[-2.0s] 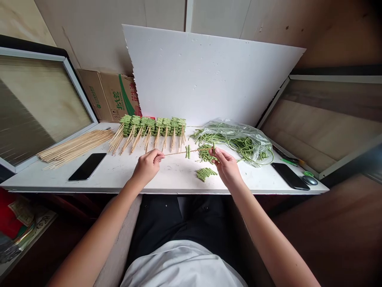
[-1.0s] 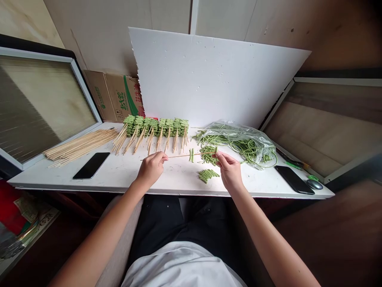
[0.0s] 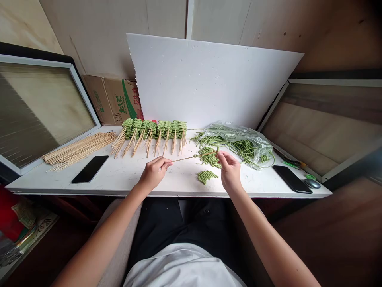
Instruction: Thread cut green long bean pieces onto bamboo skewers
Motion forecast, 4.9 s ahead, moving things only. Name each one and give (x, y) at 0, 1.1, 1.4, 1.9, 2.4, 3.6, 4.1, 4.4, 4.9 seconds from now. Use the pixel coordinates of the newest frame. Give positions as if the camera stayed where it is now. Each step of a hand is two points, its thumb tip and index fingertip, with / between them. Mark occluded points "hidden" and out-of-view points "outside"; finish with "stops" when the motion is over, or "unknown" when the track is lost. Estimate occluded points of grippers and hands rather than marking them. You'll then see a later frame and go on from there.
cut green bean piece: (217, 151) (214, 157) (210, 160) (207, 161) (202, 159) (193, 154) (200, 155) stops
cut green bean piece: hidden hidden hidden hidden hidden (217, 157) (221, 149) stops
right hand: (218, 153)/(217, 153) (213, 156)/(212, 159) (209, 158)/(209, 160) (207, 159)/(207, 162) (203, 161)/(202, 161) (216, 157)/(215, 158) (224, 151)/(219, 152) stops

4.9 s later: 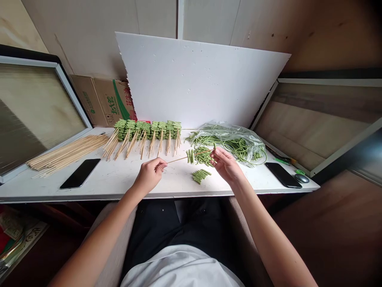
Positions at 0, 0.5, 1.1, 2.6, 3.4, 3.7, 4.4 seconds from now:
cut green bean piece: (214, 148) (214, 150) (211, 149) (212, 149) (200, 156) (198, 157) (193, 163)
right hand: (216, 151)/(215, 151) (213, 152)/(214, 152) (211, 153)/(212, 150) (211, 153)/(211, 151) (201, 161)/(200, 160) (198, 162)/(197, 162) (194, 167)/(194, 165)

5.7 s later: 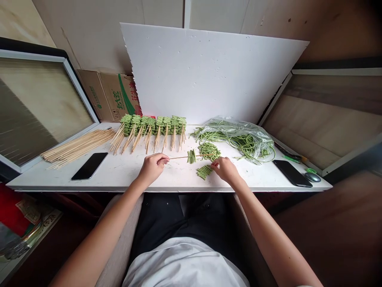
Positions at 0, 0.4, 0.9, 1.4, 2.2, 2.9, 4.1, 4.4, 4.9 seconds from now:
cut green bean piece: (210, 167) (215, 153) (218, 147) (215, 147) stops
right hand: (212, 165)/(212, 167) (215, 152)/(215, 152) (219, 148)/(215, 148) (218, 148)/(214, 149) (217, 149)/(215, 146) (217, 149)/(215, 146) (216, 149)/(214, 150) (215, 149)/(215, 151) (213, 152)/(214, 152)

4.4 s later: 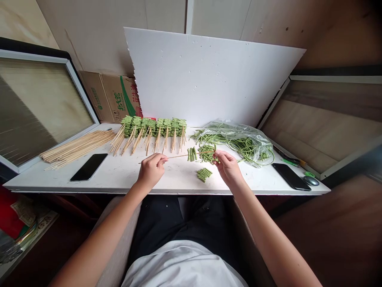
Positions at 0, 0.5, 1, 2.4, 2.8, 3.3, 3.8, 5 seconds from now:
cut green bean piece: (215, 150) (215, 151) (218, 148) (208, 154) (200, 159) (200, 157) (192, 152) (199, 153)
cut green bean piece: hidden hidden hidden hidden hidden hidden (207, 169) (219, 149)
left hand: (160, 160)/(167, 162) (160, 164)/(168, 165) (170, 161)/(171, 162) (169, 162)/(171, 165) (166, 162)/(170, 166) (166, 162)/(170, 165) (165, 161)/(166, 163) (168, 161)/(169, 164)
right hand: (215, 152)/(215, 153) (214, 155)/(214, 155) (218, 151)/(218, 150) (207, 158)/(207, 158) (202, 161)/(202, 162) (201, 160)/(201, 161) (206, 164)/(206, 167) (220, 150)/(217, 151)

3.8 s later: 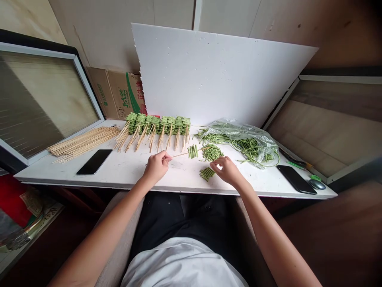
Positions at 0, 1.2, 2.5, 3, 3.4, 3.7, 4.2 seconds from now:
cut green bean piece: (210, 168) (224, 148) (220, 149) stops
right hand: (210, 163)/(209, 167) (225, 150)/(221, 150) (224, 150)/(222, 150) (224, 150)/(222, 150) (222, 150)/(220, 151) (221, 150)/(220, 150) (221, 152)/(221, 148)

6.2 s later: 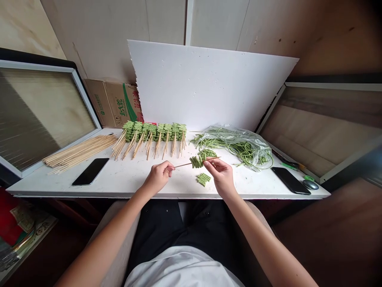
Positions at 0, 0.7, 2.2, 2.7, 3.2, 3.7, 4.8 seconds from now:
bamboo skewer with green bean pieces: (187, 163) (186, 164) (184, 163) (182, 158) (183, 159) (185, 161) (184, 162)
cut green bean piece: (205, 158) (202, 161) (197, 161) (194, 153) (195, 154) hidden hidden
cut green bean piece: hidden hidden hidden (206, 176) (215, 160) (215, 154) (213, 157)
right hand: (205, 163)/(206, 163) (203, 164)/(204, 163) (207, 166)/(204, 162) (204, 176)/(208, 177) (215, 157)/(214, 157) (217, 154)/(214, 155) (215, 156)/(213, 158)

